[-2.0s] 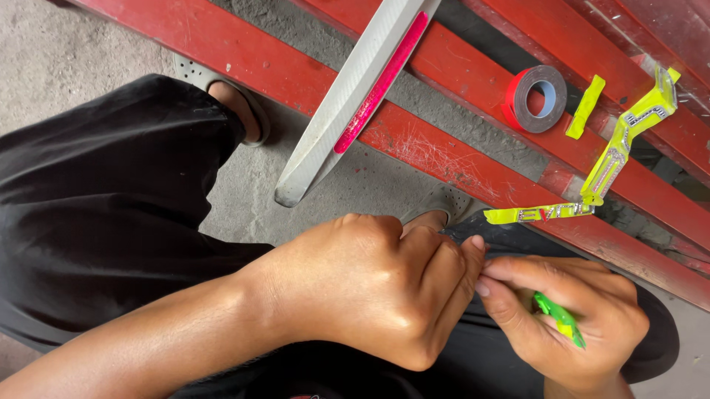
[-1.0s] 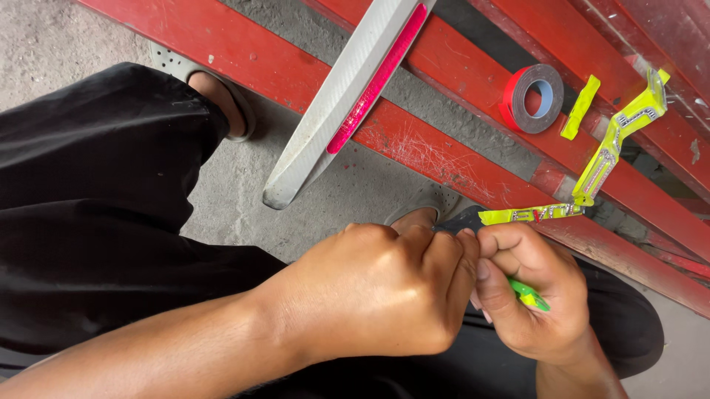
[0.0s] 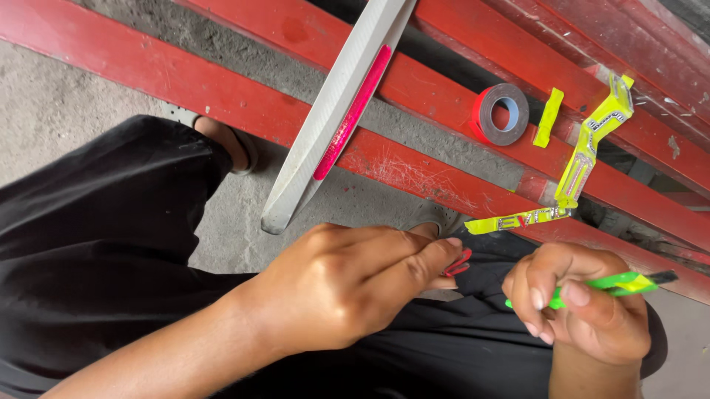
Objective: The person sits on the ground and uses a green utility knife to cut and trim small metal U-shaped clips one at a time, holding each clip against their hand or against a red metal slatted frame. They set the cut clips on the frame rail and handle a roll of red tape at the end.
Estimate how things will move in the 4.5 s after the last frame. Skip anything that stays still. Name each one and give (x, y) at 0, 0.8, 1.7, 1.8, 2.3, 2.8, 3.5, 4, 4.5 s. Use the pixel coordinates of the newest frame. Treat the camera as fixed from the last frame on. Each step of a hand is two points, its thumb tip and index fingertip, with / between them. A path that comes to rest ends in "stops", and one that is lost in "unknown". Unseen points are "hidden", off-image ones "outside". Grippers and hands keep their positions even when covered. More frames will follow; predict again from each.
green utility knife: (588, 290) (572, 348) (570, 307) (591, 301) (501, 319) (535, 307) (549, 302) (535, 323) (507, 282)
small chrome S-shaped clip with red backing: (457, 263) (489, 292) (456, 251) (453, 265) (452, 302) (468, 301) (466, 281) (466, 290) (460, 276)
left hand: (428, 282)/(447, 240) (449, 295)/(486, 273) (422, 274)/(448, 233) (437, 289)/(454, 243) (454, 320)/(473, 276) (465, 324)/(486, 274) (457, 308)/(479, 254) (471, 316)/(498, 312) (479, 304)/(471, 279)
right hand: (574, 294)/(548, 301) (473, 321)/(498, 296) (529, 276)/(520, 290) (538, 261)/(525, 297) (456, 316)/(460, 313) (474, 325)/(474, 281) (472, 291)/(464, 254) (466, 305)/(467, 272) (471, 279)/(436, 266)

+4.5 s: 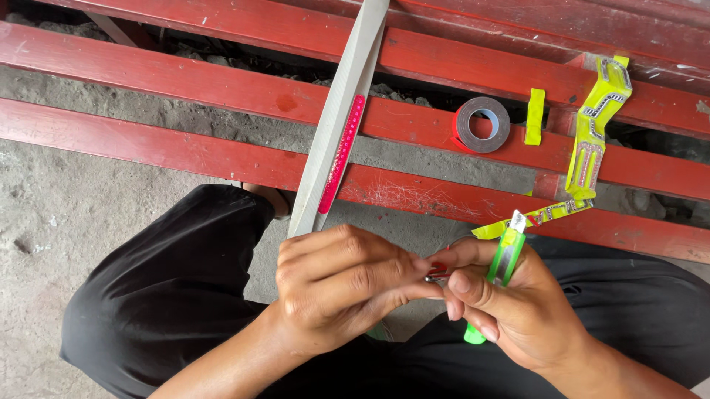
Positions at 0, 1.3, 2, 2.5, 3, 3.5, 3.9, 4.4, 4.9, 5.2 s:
green utility knife: (499, 275) (501, 275) (469, 258) (426, 233) (416, 210) (417, 207) (412, 205) (405, 211) (401, 215) (402, 216)
small chrome S-shaped clip with red backing: (437, 273) (431, 266) (399, 217) (390, 187) (388, 179) stops
left hand: (437, 291)/(419, 268) (411, 271)/(409, 252) (391, 213)/(398, 203) (392, 181)/(392, 170) (385, 172)/(390, 153) (381, 168)/(386, 157) (383, 170)/(381, 161) (379, 170)/(382, 156) (375, 169)/(379, 161) (382, 169)/(379, 160)
right hand: (459, 276)/(433, 269) (451, 273)/(434, 269) (444, 268)/(438, 227) (431, 256)/(429, 219) (417, 223)/(418, 190) (415, 216)/(415, 187) (412, 216)/(410, 186) (413, 232)/(409, 192) (417, 248)/(411, 204) (418, 246)/(413, 205)

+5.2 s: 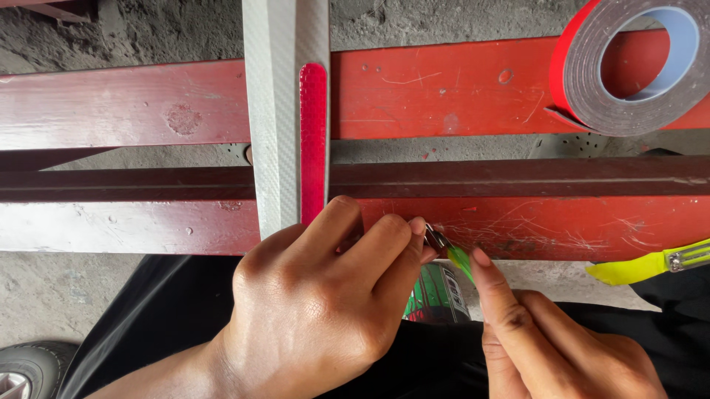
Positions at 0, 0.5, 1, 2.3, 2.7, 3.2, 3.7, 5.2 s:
green utility knife: (466, 266) (472, 275) (470, 277) (534, 337) (494, 369) outside outside (565, 299)
small chrome S-shaped clip with red backing: (433, 236) (433, 238) (435, 238) (428, 256) (428, 256) (428, 256) (428, 256) (429, 268)
left hand: (414, 246)/(406, 228) (420, 245)/(405, 234) (424, 251)/(412, 231) (432, 317)/(446, 265) outside outside/(422, 394) outside (393, 295)/(386, 297)
right hand: (501, 315)/(488, 255) (510, 319)/(496, 266) (512, 327)/(491, 269) (536, 354)/(510, 325) outside/(502, 382) outside/(567, 384) outside/(570, 377) (561, 330)/(541, 295)

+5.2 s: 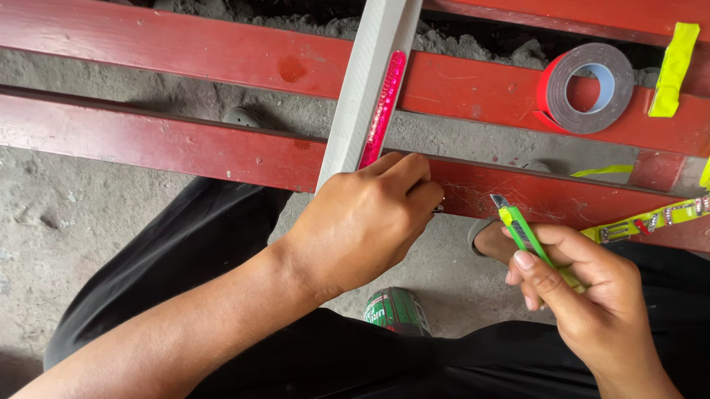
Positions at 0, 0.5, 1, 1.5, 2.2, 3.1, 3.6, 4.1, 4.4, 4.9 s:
green utility knife: (527, 241) (533, 244) (568, 312) (579, 361) (571, 358) (590, 363) (574, 359) (576, 365) (566, 356) (561, 324)
small chrome S-shaped clip with red backing: (437, 206) (461, 230) (496, 265) (485, 316) (480, 311) (478, 308) (480, 316) (473, 307) (470, 308) (483, 302)
left hand: (416, 209)/(413, 206) (417, 216)/(425, 200) (505, 305)/(541, 260) (484, 366)/(528, 317) (493, 356)/(528, 310) (488, 353)/(524, 308) (488, 363)/(522, 320) (482, 350)/(511, 313) (477, 347)/(509, 311) (490, 346)/(538, 304)
right hand: (524, 261)/(510, 242) (529, 261)/(518, 236) (548, 302)/(582, 283) (592, 371)/(561, 348) (590, 376)/(550, 342) (567, 355)/(570, 344) (563, 361)/(557, 347) (583, 377)/(557, 348) (575, 365)/(551, 343) (554, 355)/(528, 326)

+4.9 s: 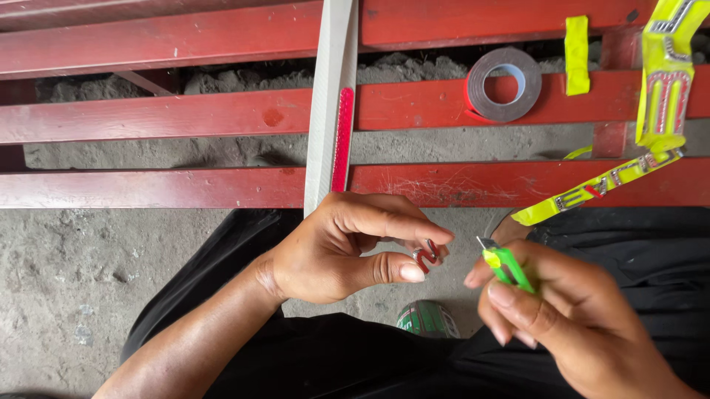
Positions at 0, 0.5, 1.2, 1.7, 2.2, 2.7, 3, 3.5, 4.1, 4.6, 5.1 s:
green utility knife: (508, 270) (495, 298) (510, 332) (500, 323) (490, 316) (486, 320) (483, 323) (478, 328) (472, 323) (507, 330) (506, 334)
small chrome S-shaped clip with red backing: (427, 256) (428, 274) (445, 294) (447, 302) (452, 305) (450, 300) (438, 294) (417, 283) (390, 251) (389, 200) (423, 119)
left hand: (420, 281)/(451, 242) (422, 294)/(448, 258) (440, 320)/(466, 282) (438, 329)/(472, 292) (441, 333)/(478, 295) (436, 324)/(458, 299) (427, 321)/(448, 293) (402, 309)/(430, 271) (376, 269)/(409, 241) (393, 226)/(411, 192) (413, 123)/(428, 95)
right hand: (503, 297)/(484, 278) (487, 314)/(452, 287) (462, 310)/(452, 325) (469, 312)/(455, 336) (463, 319)/(477, 351) (461, 312)/(481, 351) (492, 293)/(509, 343) (477, 366)/(427, 333) (437, 332)/(453, 342) (491, 350)/(500, 364) (482, 338)/(473, 325)

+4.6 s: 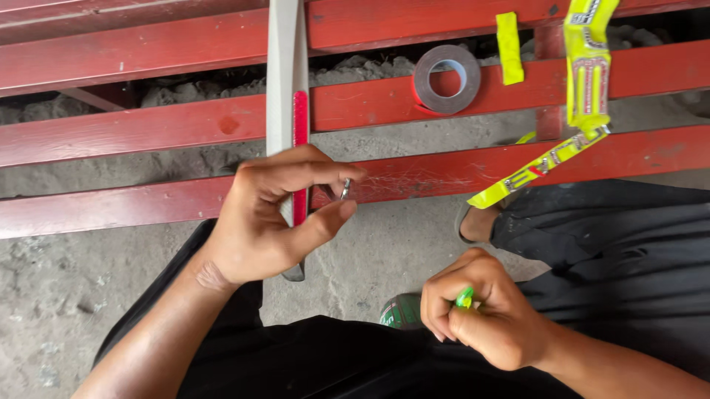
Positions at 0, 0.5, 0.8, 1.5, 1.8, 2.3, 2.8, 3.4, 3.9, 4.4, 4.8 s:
green utility knife: (466, 299) (465, 304) (511, 274) outside (672, 157) (670, 117) (623, 134) (596, 134) (593, 128) (591, 125) (598, 125)
small chrome S-shaped clip with red backing: (346, 190) (374, 112) (379, 104) (407, 101) stops
narrow yellow strip with small chrome letters: (538, 167) (538, 167) (538, 167) (538, 167) (563, 164) (582, 148) (557, 161) (542, 162) (551, 156) (536, 159) (537, 161)
left hand: (350, 213)/(365, 179) (365, 117)/(375, 89) (369, 110)/(370, 90) (474, 174)/(489, 157) (555, 208)/(549, 188) (596, 175)/(583, 161) (570, 178)/(564, 158) (562, 170)/(549, 168) (557, 158)/(545, 170) (553, 149)/(541, 159) (558, 131)/(537, 144)
right hand: (452, 320)/(462, 332) (444, 310)/(436, 300) (492, 286)/(498, 273) outside (636, 181)/(625, 140) (631, 156)/(612, 125) (596, 172)/(581, 141) (572, 173)/(567, 156) (565, 174)/(568, 154) (564, 170)/(569, 152) (570, 171)/(577, 154)

